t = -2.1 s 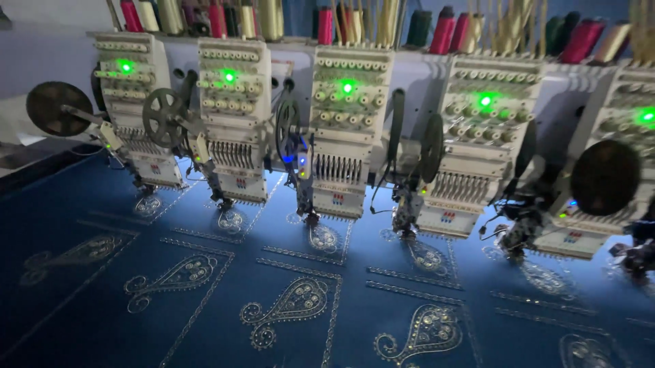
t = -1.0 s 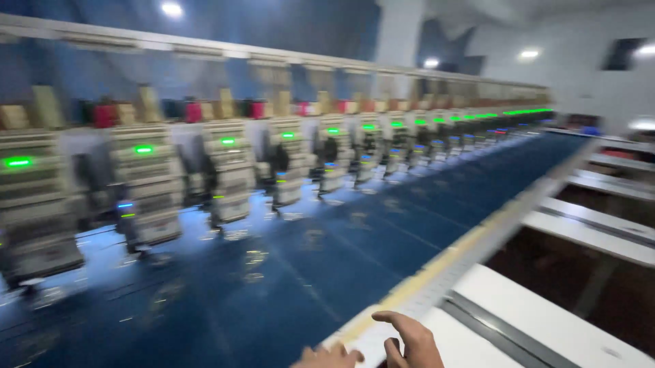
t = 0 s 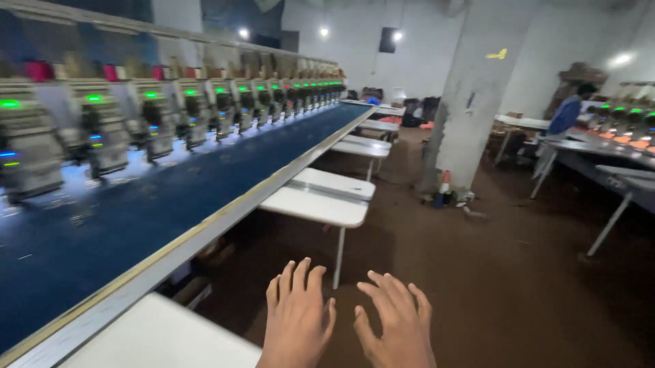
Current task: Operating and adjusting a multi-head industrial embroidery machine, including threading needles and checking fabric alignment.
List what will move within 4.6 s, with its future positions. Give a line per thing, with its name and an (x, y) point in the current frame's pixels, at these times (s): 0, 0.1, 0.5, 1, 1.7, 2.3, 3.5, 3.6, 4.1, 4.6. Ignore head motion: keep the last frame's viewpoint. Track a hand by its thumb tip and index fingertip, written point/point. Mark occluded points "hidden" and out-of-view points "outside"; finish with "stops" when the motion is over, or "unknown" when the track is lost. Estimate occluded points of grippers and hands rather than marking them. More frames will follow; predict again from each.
left hand: (330, 296)/(322, 265) (332, 297)/(321, 266) (337, 285)/(326, 255) (335, 276)/(323, 246) (314, 217)/(304, 199) (296, 215)/(276, 201) (212, 152)/(194, 151) (199, 149)/(181, 149) (113, 155)/(97, 156) (42, 166)/(40, 166)
right hand: (359, 304)/(358, 281) (358, 309)/(357, 286) (363, 291)/(361, 273) (356, 274)/(356, 259) (348, 229)/(348, 214) (338, 210)/(337, 197) (223, 150)/(219, 146) (209, 148)/(205, 144) (122, 160)/(119, 160) (51, 170)/(50, 171)

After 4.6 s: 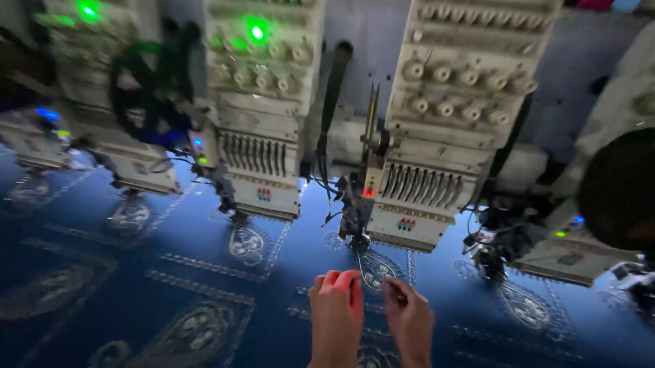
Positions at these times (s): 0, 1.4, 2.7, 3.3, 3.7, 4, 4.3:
thin pale embroidery thread: (360, 263) (354, 261) (361, 260) (364, 251) stops
left hand: (360, 284)/(362, 277) (353, 268)/(357, 268) (357, 257)/(358, 264) (354, 246)/(360, 244) (357, 251)/(365, 239) stops
right hand: (383, 286)/(386, 280) (355, 269)/(352, 284) (368, 266)/(363, 265) (373, 249)/(375, 249) stops

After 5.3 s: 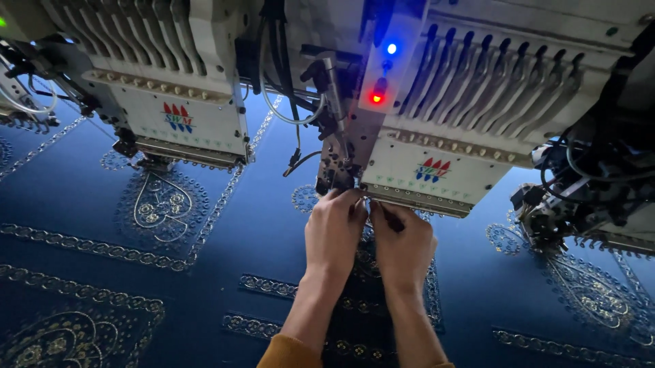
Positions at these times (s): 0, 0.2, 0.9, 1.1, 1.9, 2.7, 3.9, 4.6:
thin pale embroidery thread: (366, 203) (367, 204) (348, 232) (348, 232) (346, 232) (347, 232) hidden hidden
left hand: (361, 206)/(366, 196) (363, 203)/(365, 197) (255, 223)/(273, 213) (273, 226)/(277, 232) (324, 237)/(326, 244) (341, 254)/(340, 259) unknown
right hand: (375, 202)/(376, 197) (377, 202)/(378, 196) (374, 229)/(371, 206) (373, 227)/(368, 208) (380, 225)/(365, 211) (391, 194)/(388, 189) unknown

